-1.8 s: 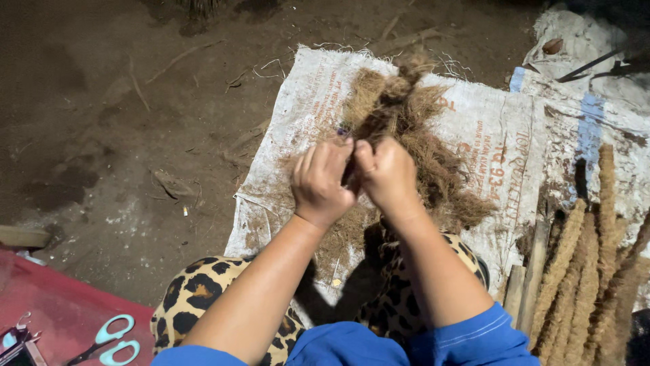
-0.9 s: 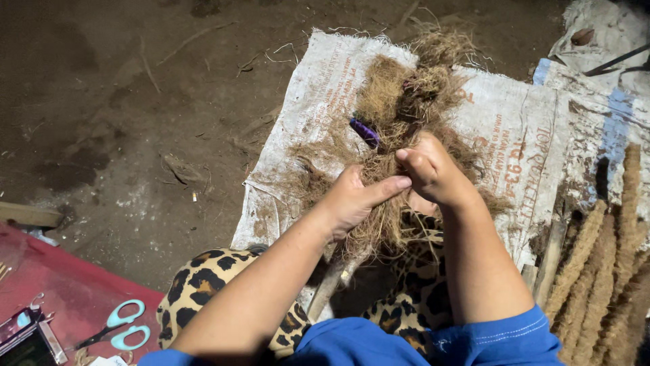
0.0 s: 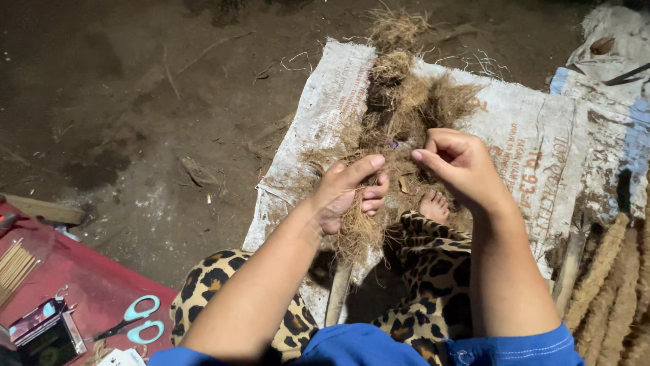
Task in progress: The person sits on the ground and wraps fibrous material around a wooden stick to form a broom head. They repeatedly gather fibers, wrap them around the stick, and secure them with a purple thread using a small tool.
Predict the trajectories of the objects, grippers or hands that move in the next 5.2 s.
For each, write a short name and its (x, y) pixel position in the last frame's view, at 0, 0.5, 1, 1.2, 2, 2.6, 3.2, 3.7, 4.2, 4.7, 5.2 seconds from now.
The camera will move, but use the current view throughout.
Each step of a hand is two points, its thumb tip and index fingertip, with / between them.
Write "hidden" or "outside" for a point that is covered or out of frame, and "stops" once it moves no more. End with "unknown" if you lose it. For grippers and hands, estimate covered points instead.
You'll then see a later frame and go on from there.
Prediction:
fiber-wrapped wooden stick: (371, 147) (368, 144) (390, 125) (403, 130) (378, 140) (393, 129) (397, 130) (443, 131) (417, 155) (405, 155) (385, 148)
left hand: (381, 161)/(379, 183) (376, 159)/(377, 174) (395, 171)/(365, 123) (379, 162)/(367, 114) (374, 157)/(361, 136) (375, 159)/(370, 146) (364, 150)/(365, 154) (366, 164)/(346, 123) (405, 197)/(408, 187) (396, 171)/(405, 185) (382, 161)/(385, 157)
right hand: (417, 155)/(436, 168) (397, 173)/(426, 185) (368, 170)/(379, 174) (374, 162)/(389, 170) (432, 139)/(440, 160) (370, 161)/(385, 172) (379, 143)/(393, 178) (428, 149)/(423, 155) (417, 170)/(438, 185) (420, 155)/(440, 171) (427, 152)/(445, 174)

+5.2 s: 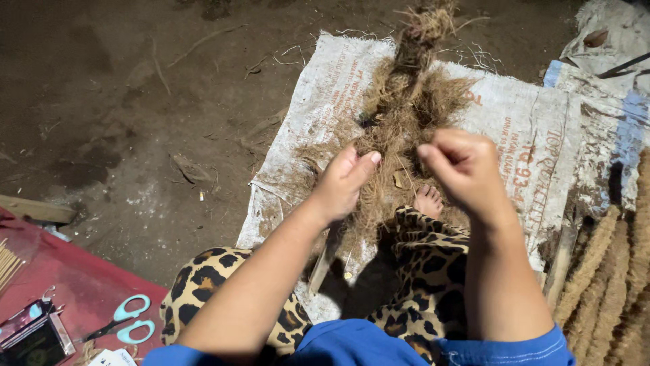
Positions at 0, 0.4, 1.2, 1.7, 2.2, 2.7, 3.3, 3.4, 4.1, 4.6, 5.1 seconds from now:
fiber-wrapped wooden stick: (378, 142) (372, 131) (387, 138) (386, 143) (363, 138) (364, 141) (359, 141) (360, 142) (360, 139) (365, 143) (369, 134)
left hand: (375, 156)/(378, 151) (364, 154)/(353, 132) (376, 151)/(374, 137) (389, 152)/(365, 132) (356, 134)/(349, 130) (357, 145)/(350, 142) (365, 123)/(360, 114) (374, 133)/(372, 120) (373, 155)/(337, 128) (378, 157)/(377, 144) (367, 137)/(372, 153)
right hand: (420, 146)/(439, 168) (363, 160)/(373, 173) (391, 142)/(411, 167) (408, 127)/(421, 147) (375, 118)/(380, 136) (382, 120)/(386, 145) (368, 142)/(372, 150) (367, 139)/(371, 151) (421, 132)/(437, 150) (419, 146)/(424, 166) (345, 167)/(355, 171)

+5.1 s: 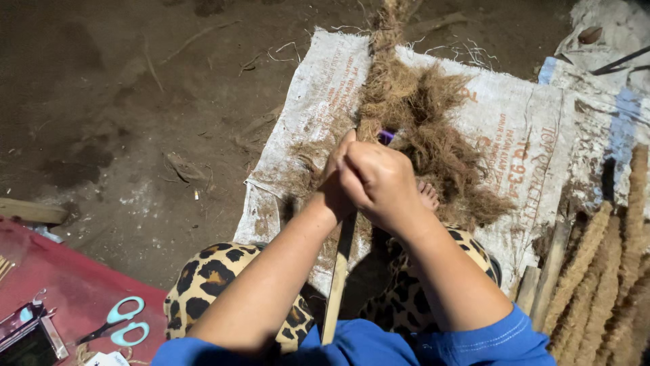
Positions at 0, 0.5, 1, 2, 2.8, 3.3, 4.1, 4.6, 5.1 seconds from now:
fiber-wrapped wooden stick: (368, 132) (380, 143) (381, 146) (359, 112) (371, 116) (392, 113) (381, 143) (374, 143) (388, 142)
left hand: (365, 136)/(370, 152) (388, 176)/(388, 161) (374, 160)/(372, 151) (364, 112)/(346, 107) (368, 139)/(353, 131) (352, 129)/(357, 126) (373, 152)/(379, 148) (385, 158)/(382, 143) (385, 167)/(387, 141)
right hand: (344, 165)/(354, 169) (372, 137)/(385, 152) (406, 137)/(415, 160) (422, 113)/(440, 142) (396, 136)/(399, 157) (372, 127)/(380, 139) (393, 138)/(399, 147) (401, 152)/(421, 165) (402, 133)/(420, 162)

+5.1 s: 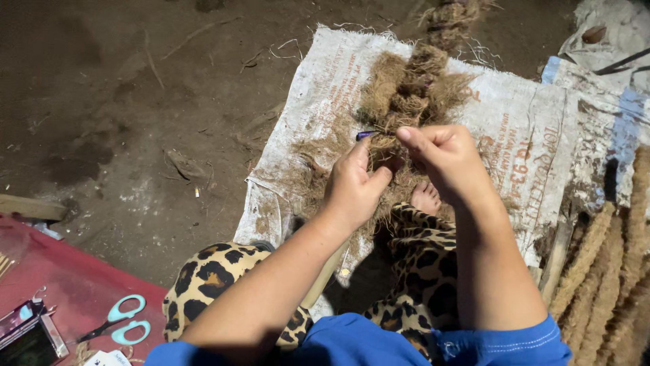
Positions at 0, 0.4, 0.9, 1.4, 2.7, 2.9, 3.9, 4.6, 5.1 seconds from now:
fiber-wrapped wooden stick: (391, 142) (405, 142) (408, 149) (410, 153) (409, 141) (425, 134) (498, 145) (494, 135) (457, 131)
handful of loose coconut fibers: hidden hidden hidden hidden hidden hidden (313, 196) (326, 191) (313, 144)
left hand: (388, 168)/(390, 142) (398, 174)/(400, 141) (370, 155)/(384, 155) (370, 143)/(376, 148) (396, 175)/(383, 170) (378, 152)/(369, 152) (339, 220)/(340, 213) (322, 177)/(329, 171) (289, 134)/(294, 118)
right hand: (406, 134)/(423, 163) (399, 137)/(412, 163) (414, 147)/(430, 173) (412, 150)/(424, 173) (395, 136)/(423, 158) (433, 109)/(447, 146) (516, 139)/(515, 162) (499, 123)/(499, 132) (441, 143)/(451, 137)

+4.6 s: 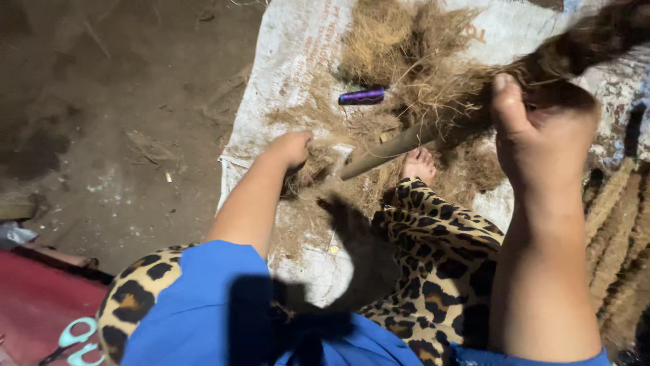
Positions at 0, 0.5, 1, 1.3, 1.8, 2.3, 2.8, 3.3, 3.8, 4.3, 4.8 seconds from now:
fiber-wrapped wooden stick: (498, 97) (450, 93) (402, 81) (349, 82) (395, 62) (338, 73) (337, 75) (372, 61) (382, 51) (410, 50) (396, 60)
handful of loose coconut fibers: (310, 165) (280, 119) (254, 76) (265, 63) (223, 101) (258, 90) (255, 80) (204, 66) (51, 60) outside (309, 115)
left hand: (303, 150)/(311, 141) (248, 110)/(253, 89) (236, 77)/(235, 37) (251, 79)/(259, 88) (190, 80)/(193, 75) (278, 115)/(230, 92) (281, 110)/(245, 93) (215, 76)/(176, 73) (62, 54)/(78, 74) outside (330, 155)/(297, 136)
right hand: (505, 81)/(505, 92) (430, 111)/(443, 100) (379, 131)/(393, 122) (343, 137)/(370, 127) (375, 94)/(378, 90) (315, 124)/(359, 128) (324, 135)/(323, 124) (354, 111)/(366, 109) (368, 105)/(399, 108) (398, 95)/(411, 99) (357, 108)/(379, 128)

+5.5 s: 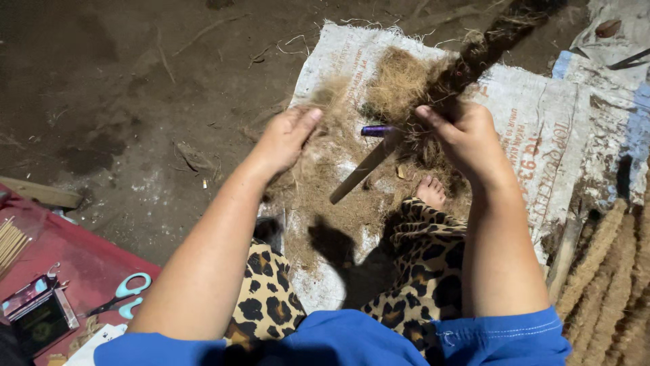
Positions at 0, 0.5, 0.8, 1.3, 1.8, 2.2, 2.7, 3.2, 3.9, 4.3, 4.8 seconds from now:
fiber-wrapped wooden stick: (437, 102) (416, 104) (420, 99) (405, 99) (402, 110) (406, 105) (376, 107) (400, 115) (396, 128) (395, 126) (381, 126)
handful of loose coconut fibers: (315, 127) (355, 129) (334, 116) (326, 120) (354, 126) (361, 126) (352, 135) (362, 142) (375, 146) (378, 160) (375, 159)
left hand: (321, 113)/(322, 117) (361, 144)/(354, 128) (323, 137)/(320, 128) (347, 144)/(318, 118) (362, 158)/(344, 122) (353, 148)/(361, 133) (353, 160)/(335, 168) (347, 129)/(350, 121) (351, 141)/(340, 111) (381, 146)/(369, 116) (374, 154)/(376, 145)
right hand: (421, 112)/(419, 110) (395, 116)/(430, 143) (401, 117)/(414, 131) (391, 128)/(389, 128) (382, 126)/(406, 148) (385, 118)/(409, 148) (372, 140)/(392, 150) (397, 128)/(415, 144) (410, 119)/(430, 134) (405, 122)/(422, 136) (409, 115)/(410, 135)

